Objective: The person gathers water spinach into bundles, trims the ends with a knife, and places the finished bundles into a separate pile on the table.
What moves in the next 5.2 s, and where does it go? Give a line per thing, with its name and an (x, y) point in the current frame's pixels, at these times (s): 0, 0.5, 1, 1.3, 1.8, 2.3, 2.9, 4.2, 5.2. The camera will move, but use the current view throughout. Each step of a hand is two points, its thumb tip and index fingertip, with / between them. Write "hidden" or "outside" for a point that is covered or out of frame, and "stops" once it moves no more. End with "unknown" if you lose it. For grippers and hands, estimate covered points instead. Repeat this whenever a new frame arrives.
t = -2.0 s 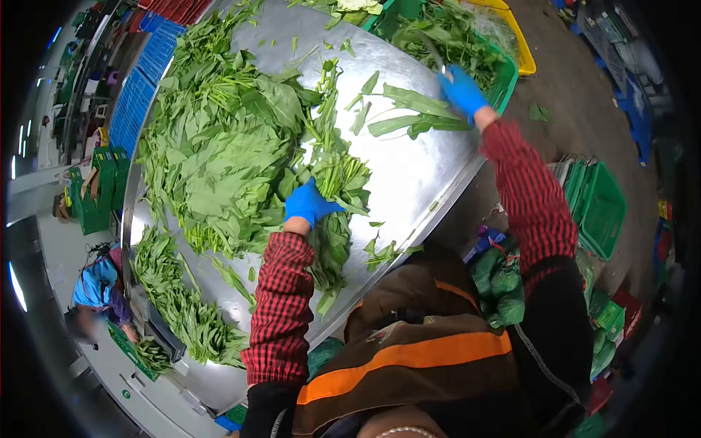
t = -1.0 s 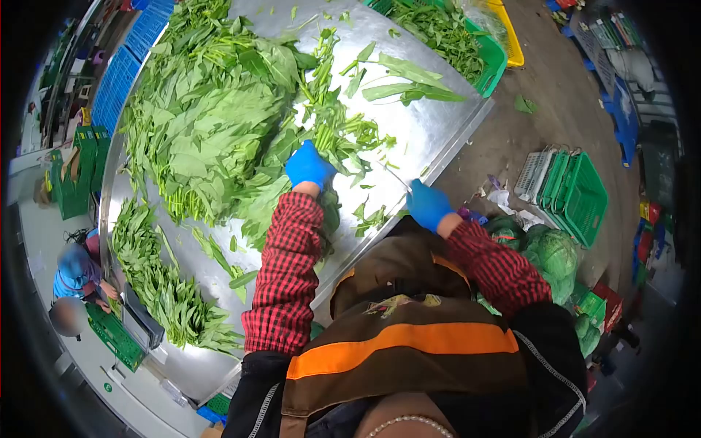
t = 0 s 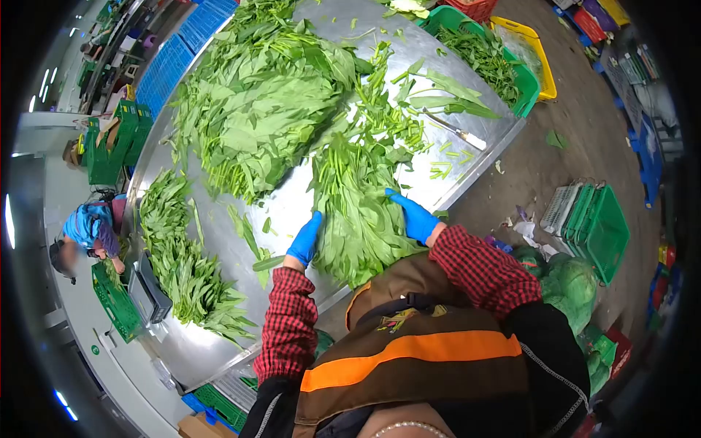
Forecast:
bundle of water spinach: (356, 208) (356, 179) (344, 208) (339, 212) (343, 224) (337, 228) (317, 242) (318, 246) (319, 266)
left hand: (317, 214)/(330, 215) (360, 211)/(367, 207) (353, 243)/(349, 228) (348, 258)/(332, 233) (344, 276)/(326, 248) (335, 281)/(315, 252) (282, 271)/(287, 239) (280, 264)/(294, 239) (287, 281)/(310, 267)
right hand: (388, 195)/(372, 198) (367, 195)/(359, 199) (383, 213)/(380, 218) (364, 199)/(379, 162) (362, 202)/(363, 177) (362, 190)/(368, 183) (405, 132)/(404, 130) (370, 195)/(374, 186) (363, 203)/(351, 190)

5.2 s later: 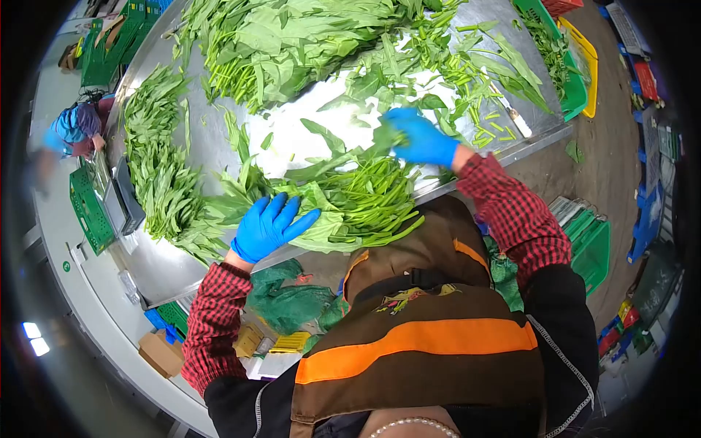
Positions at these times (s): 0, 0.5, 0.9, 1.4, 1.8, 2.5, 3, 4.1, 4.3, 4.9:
bundle of water spinach: (329, 208) (323, 214) (312, 221) (306, 227) (312, 201) (321, 199) (326, 208) (313, 210) (317, 205) (317, 199)
left hand: (285, 217)/(318, 208) (283, 227)/(315, 216) (267, 242)/(284, 220) (264, 245)/(278, 226) (299, 249)/(285, 211) (320, 247)/(306, 220) (319, 255)/(313, 225) (304, 267)/(301, 240) (308, 264)/(299, 231) (314, 252)/(298, 219)
right hand: (394, 146)/(384, 127) (374, 145)/(359, 137) (400, 146)/(388, 135) (387, 165)/(377, 151) (363, 156)/(348, 152) (359, 157)/(362, 139) (373, 153)/(372, 129) (452, 92)/(465, 61) (380, 136)/(390, 125) (378, 182)/(375, 169)

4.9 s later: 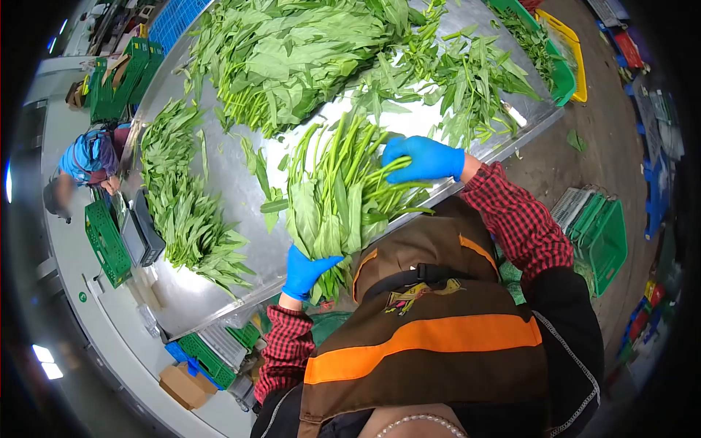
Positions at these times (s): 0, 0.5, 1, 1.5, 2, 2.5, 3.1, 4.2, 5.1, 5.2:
bundle of water spinach: (337, 206) (340, 214) (348, 221) (348, 225) (350, 217) hidden hidden hidden (348, 219) (346, 216)
left hand: (338, 256)/(321, 226) (336, 263)/(324, 233) (334, 258)/(340, 234) (321, 266)/(333, 246) (308, 279)/(324, 240) unknown
right hand: (392, 180)/(388, 170) (435, 113)/(439, 109) (395, 197)/(384, 186) (426, 117)/(421, 113) (382, 131)/(374, 119) (376, 123)/(366, 103) (352, 136)/(352, 122) (346, 166)/(343, 146) (401, 134)/(395, 122) (423, 103)/(422, 90)

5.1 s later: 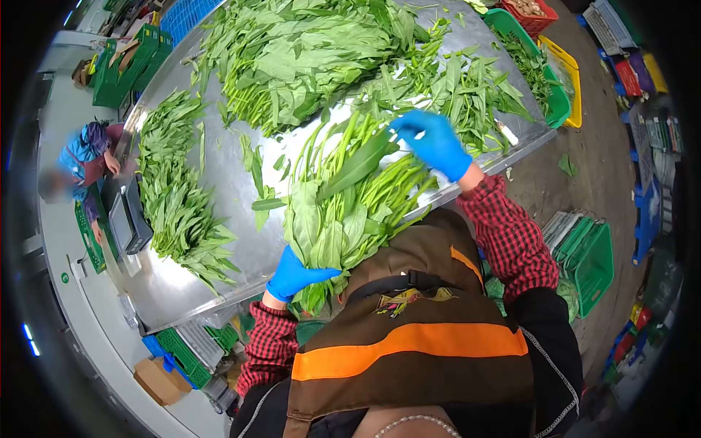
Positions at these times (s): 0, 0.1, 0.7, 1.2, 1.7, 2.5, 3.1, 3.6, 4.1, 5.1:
left hand: (338, 273)/(324, 225) (338, 272)/(323, 225) (343, 263)/(330, 225) (339, 271)/(329, 230) (342, 264)/(327, 222) (330, 269)/(324, 220) (320, 276)/(312, 218) (328, 275)/(322, 225) (332, 272)/(325, 223) (338, 262)/(331, 226)
right hand: (397, 140)/(392, 128) (420, 113)/(420, 101) (370, 164)/(372, 158) (431, 96)/(429, 104) (370, 166)/(382, 130) (386, 155)/(389, 156) (377, 153)/(379, 138) (418, 111)/(420, 114) (385, 161)/(384, 153) (401, 168)/(403, 172)

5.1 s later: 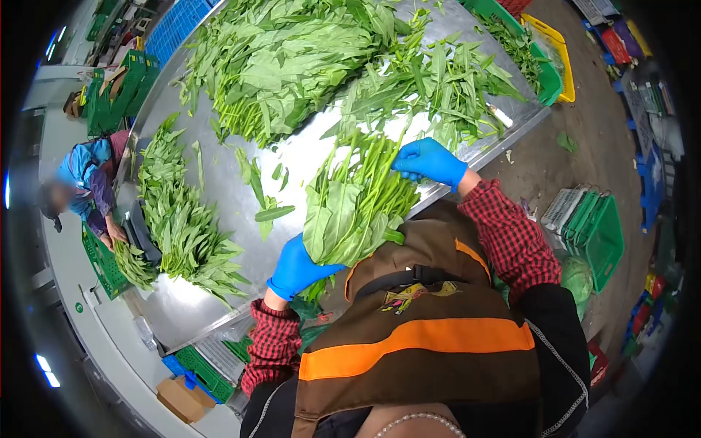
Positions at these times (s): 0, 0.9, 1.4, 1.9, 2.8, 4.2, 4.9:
bundle of water spinach: (348, 210) (336, 201) (310, 201) (308, 204) (316, 231) (301, 226) (307, 220)
left hand: (343, 265)/(333, 230) (319, 242)/(317, 217) (272, 216)/(290, 193) (273, 212)/(297, 196) (275, 233)/(296, 227) (254, 231)/(258, 226) (254, 229)/(259, 227)
right hand: (396, 165)/(399, 168) (391, 143)/(394, 132) (398, 183)/(389, 180) (366, 164)/(378, 160) (356, 208)/(337, 188) (361, 190)/(352, 185) (378, 161)/(365, 149)

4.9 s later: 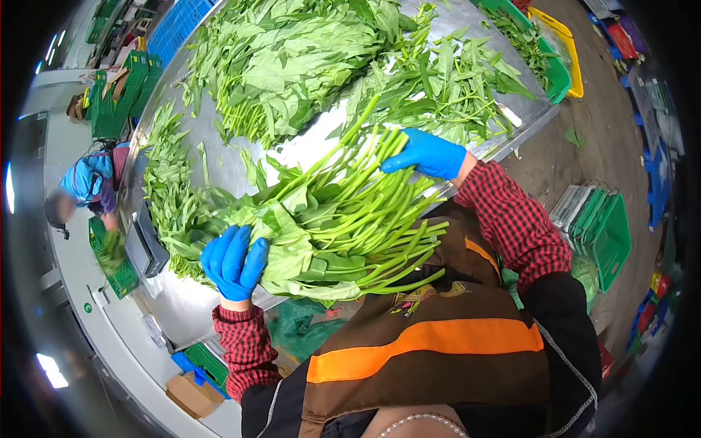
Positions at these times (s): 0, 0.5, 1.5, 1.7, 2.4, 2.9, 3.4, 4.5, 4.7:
bundle of water spinach: (312, 230) (309, 230) (276, 214) (258, 192) (312, 263) (353, 151) (346, 175) stops
left hand: (259, 239)/(263, 239) (258, 243)/(263, 240) (220, 237)/(203, 204) (205, 239)/(206, 193) (242, 271)/(270, 243) (270, 171)/(258, 121) (341, 216)/(365, 206) (341, 210)/(363, 197) (343, 209)/(367, 197)
right hand: (383, 167)/(370, 154) (391, 151)/(380, 146) (401, 110)/(405, 101) (377, 64)/(372, 50) (347, 199)/(343, 228) (394, 199)/(384, 201) (381, 216)/(375, 210) (386, 193)/(381, 192) (416, 187)/(406, 195)

